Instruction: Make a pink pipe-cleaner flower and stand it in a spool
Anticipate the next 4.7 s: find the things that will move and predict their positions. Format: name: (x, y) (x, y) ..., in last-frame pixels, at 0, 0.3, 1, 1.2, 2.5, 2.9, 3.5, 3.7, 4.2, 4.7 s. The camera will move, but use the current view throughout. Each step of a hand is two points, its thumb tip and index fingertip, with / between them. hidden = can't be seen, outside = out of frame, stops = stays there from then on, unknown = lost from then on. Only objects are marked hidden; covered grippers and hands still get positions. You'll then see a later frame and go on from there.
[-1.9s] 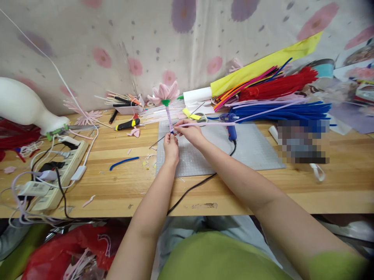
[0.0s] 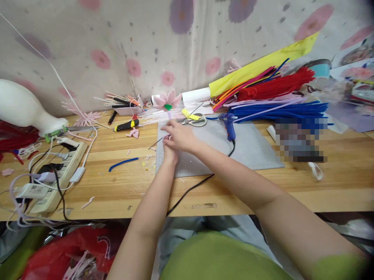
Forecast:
pink pipe-cleaner flower: (168, 107) (176, 104) (166, 108) (168, 108) (150, 97) (155, 103) (160, 109) (162, 104) (158, 99) (161, 102)
lilac pipe cleaner: (168, 137) (158, 138) (160, 138) (162, 136) hidden (159, 142) (177, 136) (196, 125) (180, 132) (163, 140)
left hand: (170, 136)/(176, 134) (173, 127)/(177, 128) (170, 135)/(171, 134) (172, 136)/(172, 134) (170, 133)/(170, 136) unknown
right hand: (167, 138)/(165, 131) (161, 139)/(157, 140) (160, 138)/(156, 135) (167, 133)/(162, 129) unknown

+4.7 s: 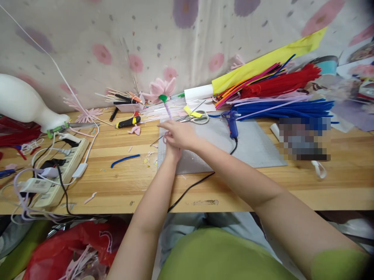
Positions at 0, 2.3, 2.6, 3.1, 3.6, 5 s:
pink pipe-cleaner flower: (164, 99) hidden (177, 96) (164, 101) (165, 90) (186, 101)
lilac pipe cleaner: (165, 137) (163, 135) (157, 120) (180, 128) hidden (154, 137)
right hand: (168, 134)/(161, 129) (163, 133)/(161, 132) (170, 127)/(164, 120) (180, 128)/(178, 129) (174, 138)/(173, 138) (165, 129)/(161, 128)

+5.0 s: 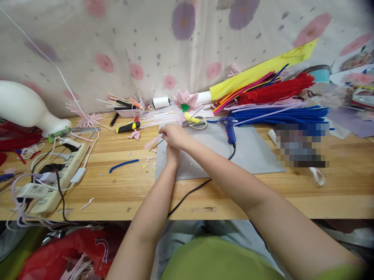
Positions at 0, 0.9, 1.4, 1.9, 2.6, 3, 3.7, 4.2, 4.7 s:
pink pipe-cleaner flower: (185, 107) (160, 96) (158, 101) (162, 104) (161, 109) (158, 97) (160, 102) (162, 105) (164, 98)
lilac pipe cleaner: (153, 142) (157, 143) (159, 143) (160, 148) (183, 133) (174, 137) (154, 146) (185, 135) hidden
left hand: (178, 138)/(176, 139) (173, 137)/(171, 141) (168, 134)/(170, 136) (173, 136)/(173, 135) (171, 138)/(171, 139) (170, 136)/(169, 142) unknown
right hand: (164, 134)/(160, 134) (179, 137)/(179, 139) (174, 134)/(175, 136) (168, 143)/(159, 142) (190, 128)/(187, 129) unknown

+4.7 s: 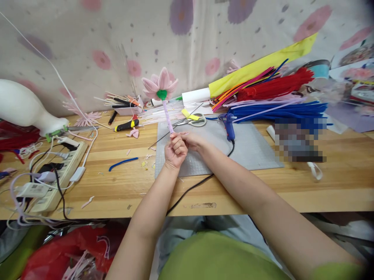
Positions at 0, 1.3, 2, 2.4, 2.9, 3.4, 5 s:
pink pipe-cleaner flower: (162, 95) hidden (163, 101) (158, 90) (157, 102) (158, 105) hidden
lilac pipe cleaner: hidden hidden (181, 130) (174, 132) (163, 136) (176, 133) hidden
right hand: (174, 138)/(174, 139) (170, 134)/(172, 133) (186, 128)/(184, 129) unknown

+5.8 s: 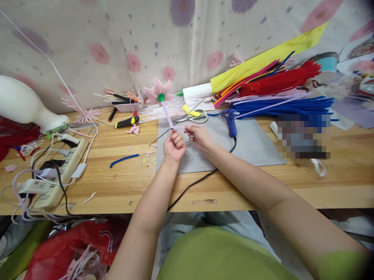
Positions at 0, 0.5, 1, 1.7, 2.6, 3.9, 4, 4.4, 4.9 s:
pink pipe-cleaner flower: (161, 98) (158, 86) (159, 89) (160, 94) (167, 97) (162, 91) (164, 85) (165, 92) (156, 133)
lilac pipe cleaner: (173, 131) (168, 131) (165, 137) hidden hidden hidden hidden hidden hidden
right hand: (185, 127)/(185, 129) (173, 135)/(176, 138) (167, 136)/(161, 135) (178, 134)/(176, 135) (171, 134)/(166, 134) (177, 143)/(177, 141) (178, 139)/(178, 138) (179, 122)/(178, 117) (189, 133)/(186, 126)

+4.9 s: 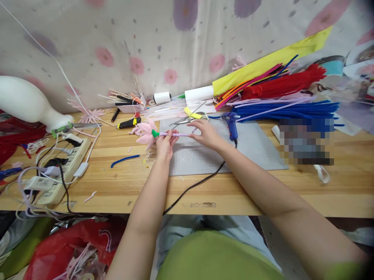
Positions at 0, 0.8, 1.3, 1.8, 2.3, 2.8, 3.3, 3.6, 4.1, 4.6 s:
left hand: (172, 130)/(171, 131) (172, 129)/(171, 129) (172, 129)/(170, 128) (182, 132)/(177, 134) (181, 129)/(177, 134) (184, 131)/(177, 134) (189, 135)/(183, 135) (188, 135)/(182, 135) (180, 132)/(175, 132) (183, 133)/(178, 133)
right hand: (189, 135)/(186, 128) (191, 136)/(191, 134) (191, 137)/(190, 137) (194, 137)/(188, 133) (190, 141)/(186, 137) (192, 135)/(193, 136) (194, 139)/(196, 138) (194, 137)/(197, 137) (190, 138)/(189, 132) (188, 138)/(188, 137)

